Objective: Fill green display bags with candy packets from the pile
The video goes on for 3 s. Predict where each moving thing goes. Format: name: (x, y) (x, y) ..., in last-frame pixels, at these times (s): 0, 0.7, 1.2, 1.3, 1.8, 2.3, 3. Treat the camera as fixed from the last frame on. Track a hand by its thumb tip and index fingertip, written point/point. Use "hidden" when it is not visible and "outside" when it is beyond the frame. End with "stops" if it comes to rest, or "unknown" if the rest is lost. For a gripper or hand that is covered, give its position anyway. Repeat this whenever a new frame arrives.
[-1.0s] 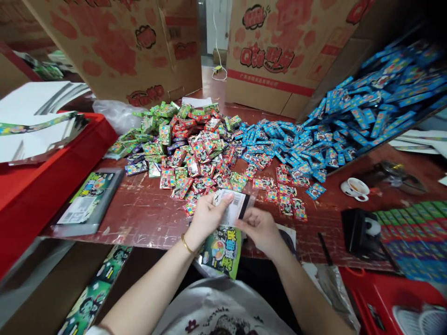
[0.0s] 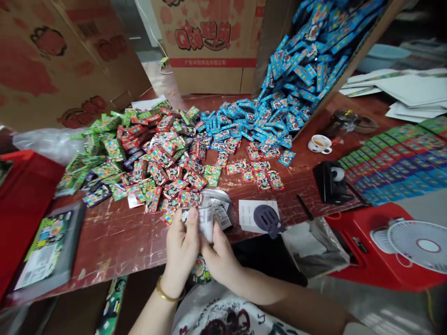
green display bag: (199, 242) (231, 248) (223, 231) (227, 221) (216, 236) (240, 242) (131, 283)
stack of green display bags: (218, 209) (203, 242) (204, 236) (205, 236) (202, 237) (189, 230) (192, 252)
left hand: (195, 210)/(197, 220) (184, 238)/(182, 227) (203, 253)/(184, 229) (202, 249)/(181, 226) (204, 231)/(189, 222) (237, 247)/(230, 235) (87, 276)/(109, 256)
right hand: (198, 235)/(200, 216) (232, 231)/(231, 244) (225, 216)/(226, 224) (230, 207)/(231, 216) (239, 235)/(241, 234) (249, 203)/(247, 220) (195, 254)/(191, 236)

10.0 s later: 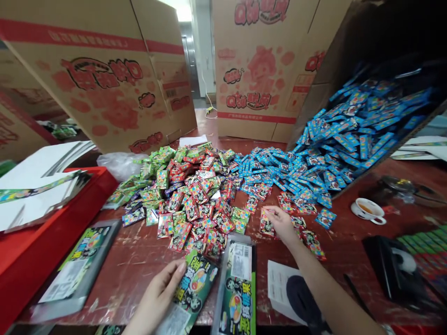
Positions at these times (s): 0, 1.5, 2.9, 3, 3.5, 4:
green display bag: (187, 296) (181, 306) (200, 256) (195, 268) (201, 276) (201, 292)
green candy packet: (241, 217) (243, 228) (298, 117) (267, 159) (236, 216) (238, 245)
left hand: (188, 267)/(195, 262) (182, 268)/(188, 266) (193, 243)/(196, 242) (197, 243)/(198, 244) (206, 242)/(212, 245) (210, 259)/(218, 256)
right hand: (266, 212)/(263, 211) (243, 238)/(246, 215) (318, 98)/(332, 91) (279, 147)/(281, 137) (248, 210)/(247, 215) (242, 257)/(236, 226)

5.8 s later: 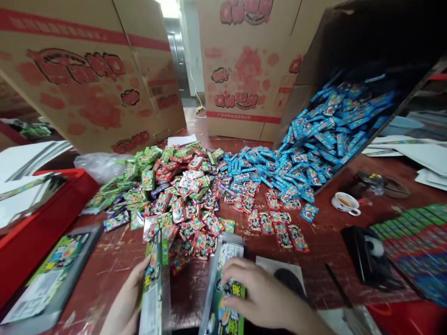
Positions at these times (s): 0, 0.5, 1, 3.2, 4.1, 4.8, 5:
green display bag: (155, 287) (179, 280) (185, 294) (155, 289) (194, 291) (196, 301) (197, 300)
red candy packet: (254, 221) (255, 220) (228, 240) hidden hidden hidden hidden
purple candy packet: hidden hidden hidden hidden (211, 225) (215, 237) (210, 236)
left hand: (159, 267)/(166, 255) (182, 258)/(180, 246) (194, 266)/(201, 250) (158, 262)/(172, 258) (195, 254)/(203, 252) (199, 259)/(205, 264) (199, 254)/(206, 257)

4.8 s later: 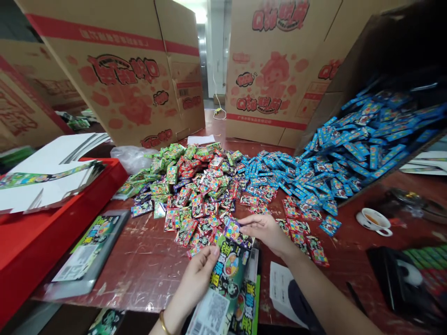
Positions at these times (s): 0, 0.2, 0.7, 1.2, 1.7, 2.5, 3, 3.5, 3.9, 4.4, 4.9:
green display bag: (220, 287) (220, 287) (243, 253) (244, 267) (236, 252) (240, 287) (232, 307) (215, 330) (205, 334) outside (215, 329)
purple candy packet: (237, 232) (233, 230) (246, 216) (249, 226) hidden hidden hidden hidden hidden hidden hidden
blue candy packet: hidden hidden hidden hidden (318, 200) (255, 227) (234, 240) (218, 258) (200, 271) hidden hidden
left hand: (223, 249)/(227, 255) (223, 245)/(228, 249) (242, 235)/(239, 235) (246, 239)/(246, 245) (231, 231)/(230, 229) (235, 251)/(237, 261) (224, 271)/(230, 265) (206, 285)/(210, 279) (195, 293)/(187, 270) (197, 286)/(193, 282) (203, 278)/(199, 273)
right hand: (240, 230)/(238, 223) (237, 230)/(234, 224) (248, 225)/(244, 219) (250, 233)/(249, 228) (298, 196)/(312, 187) (256, 224)/(252, 205) (228, 237)/(227, 226) (216, 257)/(214, 245) (204, 278)/(201, 272) (213, 281)/(210, 278) (213, 269)/(211, 266)

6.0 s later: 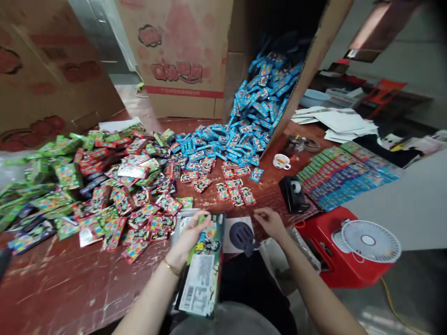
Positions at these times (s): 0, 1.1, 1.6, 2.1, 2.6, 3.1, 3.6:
green display bag: (203, 263) (224, 257) (226, 257) (210, 245) (186, 305) (178, 326) (179, 328)
left hand: (210, 218)/(205, 214) (232, 218)/(226, 219) (235, 221)/(230, 210) (193, 207)/(181, 196) (194, 284)/(185, 249) (167, 279)/(163, 272) (169, 268)/(169, 264)
right hand: (254, 213)/(253, 212) (252, 206)/(255, 192) (233, 210)/(235, 188) (223, 221)/(225, 198) (195, 225)/(197, 193) (187, 261)/(197, 234) (185, 256)/(196, 225)

